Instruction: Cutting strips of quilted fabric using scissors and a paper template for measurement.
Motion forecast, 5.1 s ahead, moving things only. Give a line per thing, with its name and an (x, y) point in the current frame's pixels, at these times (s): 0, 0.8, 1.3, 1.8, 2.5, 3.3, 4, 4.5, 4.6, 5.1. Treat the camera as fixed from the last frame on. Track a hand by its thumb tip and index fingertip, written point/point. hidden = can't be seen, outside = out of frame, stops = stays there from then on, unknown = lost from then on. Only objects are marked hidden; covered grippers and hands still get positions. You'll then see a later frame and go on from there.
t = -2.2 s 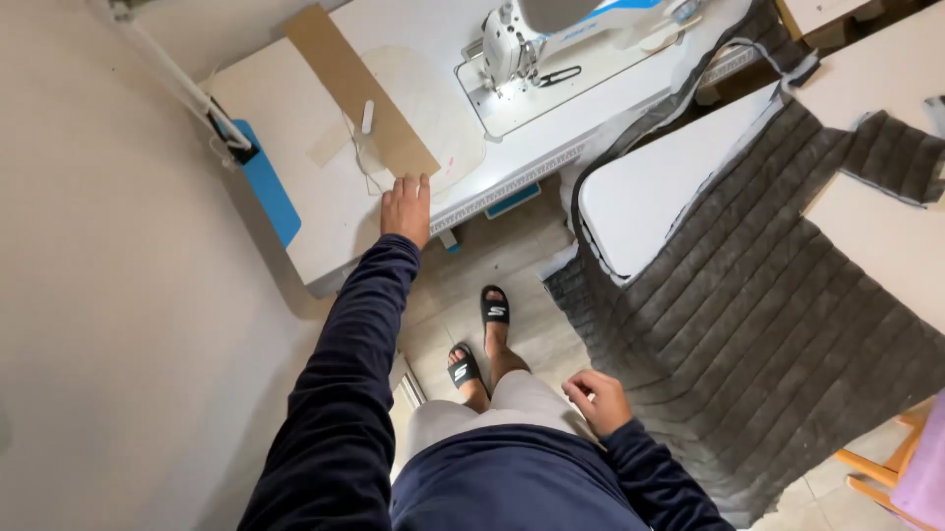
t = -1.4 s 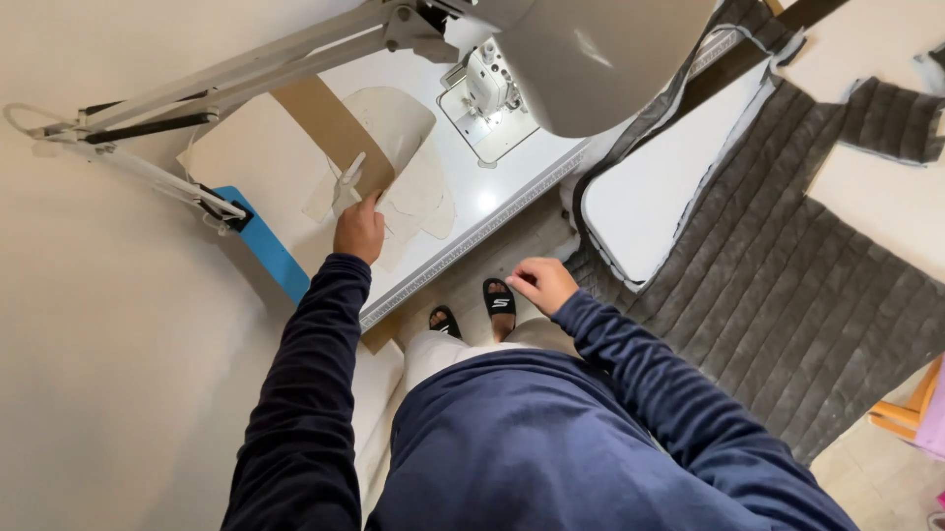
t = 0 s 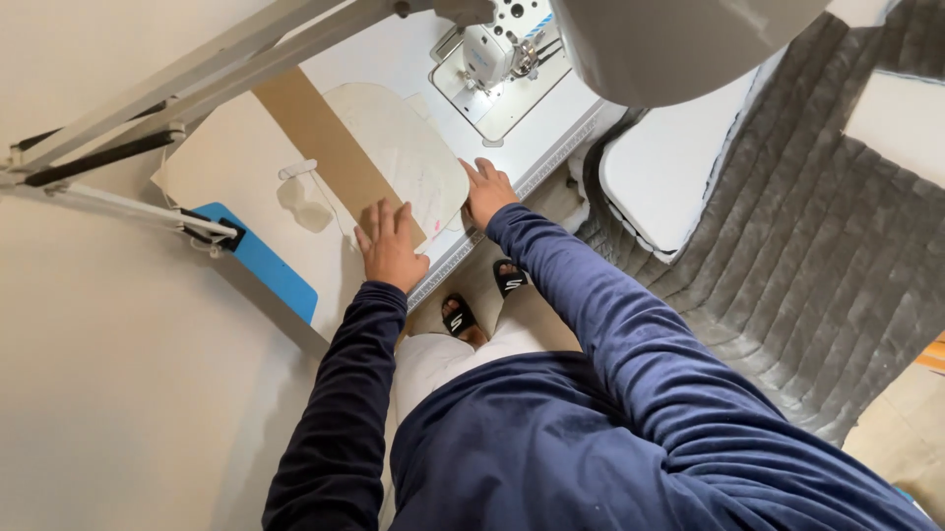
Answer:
square paper template with handwriting: (440, 136) (454, 152) (453, 171) (455, 173) (455, 176) (486, 189) (687, 356) outside outside outside
brown cardboard strip: (331, 148) (350, 145) (350, 145) (350, 145) (350, 145) (350, 145) (350, 145) hidden hidden hidden
left hand: (417, 258)/(407, 207) (474, 247)/(487, 192) (459, 246)/(473, 208) (459, 254)/(476, 221) (475, 246)/(483, 219) (476, 230)/(487, 214) (614, 346)/(609, 311) (808, 512)/(808, 500) (846, 513)/(844, 503) (923, 447)/(921, 436)
right hand: (464, 202)/(458, 166) (498, 215)/(489, 192) (479, 218)/(487, 225) (473, 243)/(479, 237) (481, 207)/(480, 217) (523, 212)/(520, 220) (709, 417)/(698, 417) outside outside outside

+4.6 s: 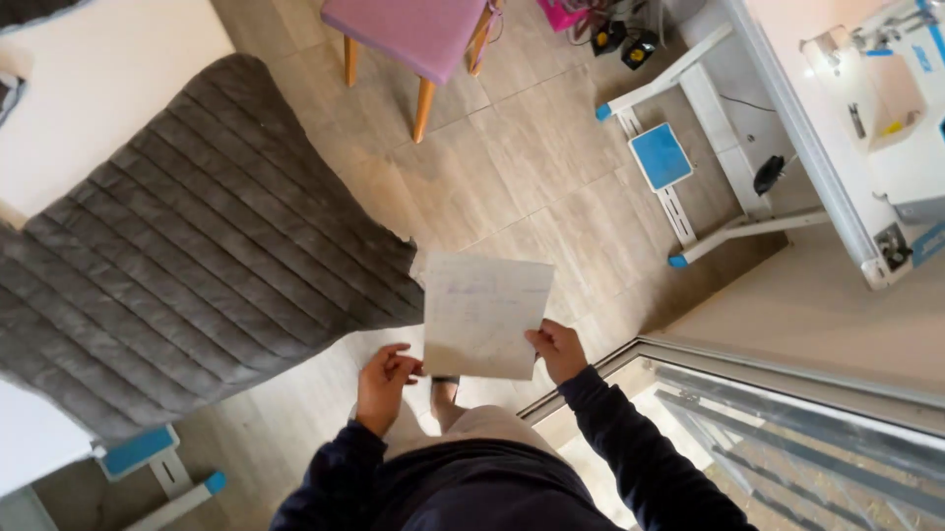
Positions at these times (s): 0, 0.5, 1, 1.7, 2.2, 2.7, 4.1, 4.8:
square paper template with handwriting: (484, 316) (540, 183) (449, 49) (240, 126) (166, 146) (27, 88) (140, 115) (150, 123)
large gray quilted fabric: (199, 265) (199, 265) (173, 264) (181, 298) (91, 312) (66, 293) (97, 202) (97, 202)
left hand: (409, 360)/(409, 349) (399, 230)/(397, 220) (336, 208)/(302, 199) (316, 248)/(289, 279) (192, 279)/(168, 310) (73, 267)/(38, 298) (188, 149)/(180, 182) (203, 161)/(185, 179)
right hand: (529, 333)/(527, 338) (570, 207)/(575, 218) (489, 52)/(500, 60) (245, 76)/(243, 77) (164, 98)/(169, 91) (39, 40)/(30, 8) (198, 84)/(214, 81) (145, 46)/(131, 49)

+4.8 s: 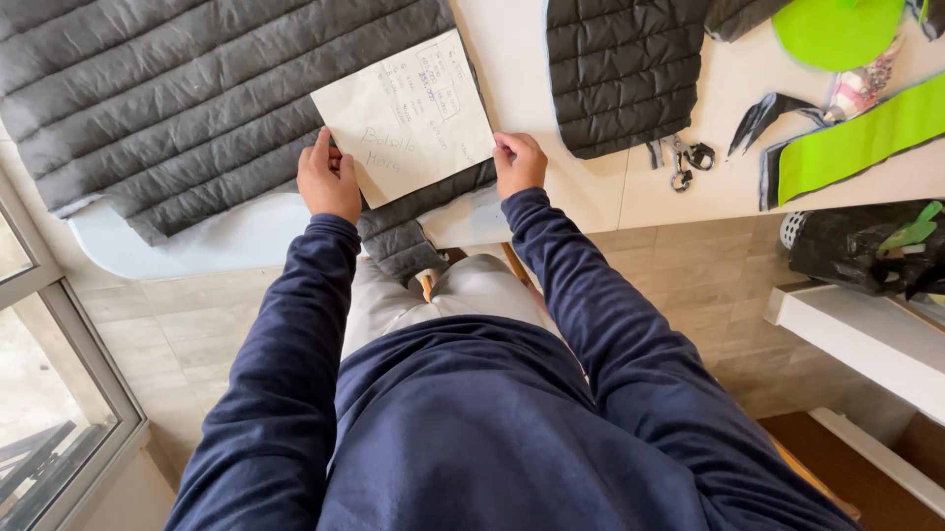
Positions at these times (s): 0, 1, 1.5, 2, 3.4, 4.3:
right hand: (495, 148)/(495, 134) (505, 164)/(508, 153) (495, 151)/(498, 140) (498, 149)/(501, 137) (493, 135)/(496, 125) (527, 220)/(530, 208)

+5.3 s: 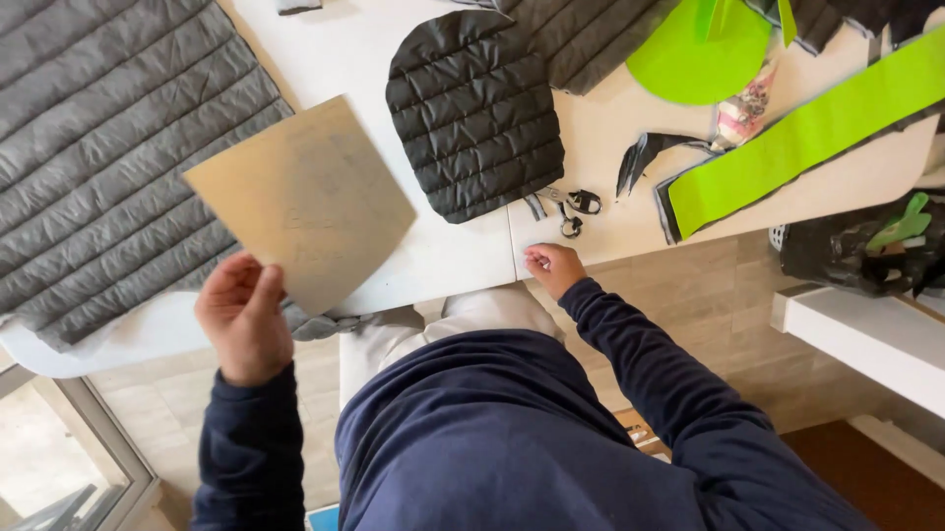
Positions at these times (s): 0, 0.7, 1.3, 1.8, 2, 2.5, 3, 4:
square paper template with handwriting: (306, 202) (480, 137) (481, 137) (481, 137) (480, 137) (482, 137) (475, 131) (475, 131)
left hand: (276, 267)/(258, 255) (425, 180)/(417, 175) (423, 181)/(416, 177) (423, 182)/(416, 177) (424, 182)/(417, 177) (422, 184)/(411, 176) (418, 180)/(405, 171) (276, 396)/(253, 392)
right hand: (526, 263)/(524, 252) (561, 284)/(559, 274) (558, 280)/(555, 271) (558, 283)/(557, 274) (560, 287)/(559, 277) (573, 297)/(572, 294) (566, 314)/(567, 314) (278, 309)/(298, 303)

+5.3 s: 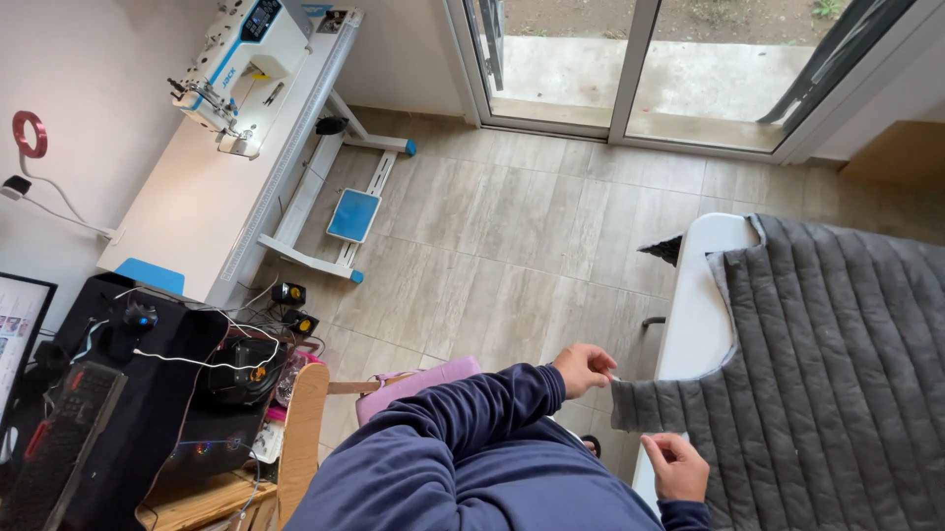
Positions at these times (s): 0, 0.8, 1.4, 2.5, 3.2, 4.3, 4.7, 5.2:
square paper template with handwriting: outside outside outside outside (780, 491) (767, 457) (762, 456) (783, 457)
left hand: (605, 382)/(614, 369) (633, 412)/(644, 405) (650, 444)/(655, 441) outside (719, 437)/(735, 423) (723, 400)/(737, 389) (722, 400)/(736, 390) (690, 461)/(706, 459)
right hand: (646, 437)/(648, 444) (669, 457)/(674, 464) outside outside outside outside outside outside

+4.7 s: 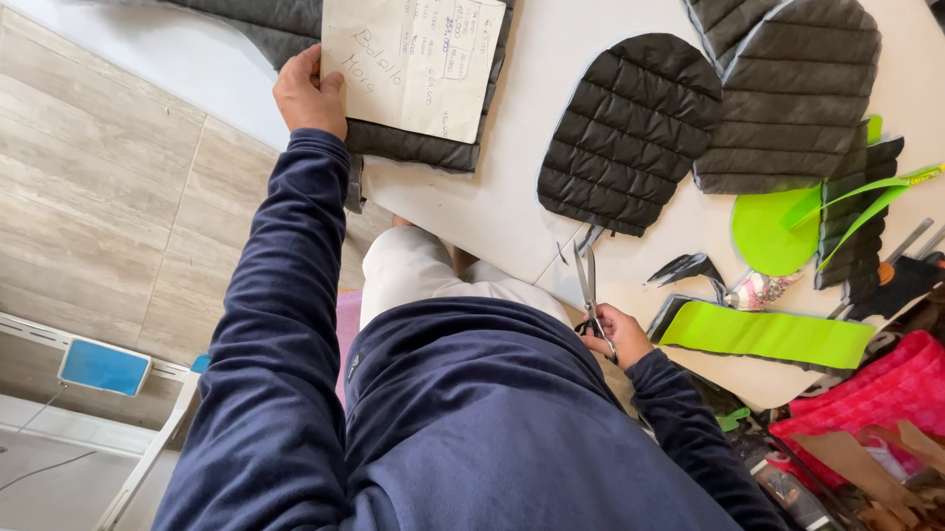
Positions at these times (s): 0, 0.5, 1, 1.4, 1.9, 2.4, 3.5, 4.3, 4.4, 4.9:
left hand: (334, 75)/(319, 48) (392, 175)/(391, 157) (405, 142)/(331, 85) (400, 142)/(331, 88) (426, 159)/(422, 112) (428, 157)/(424, 111) (450, 171)/(427, 108) (450, 171)/(427, 108) (450, 171)/(427, 108) (417, 133)/(428, 96)

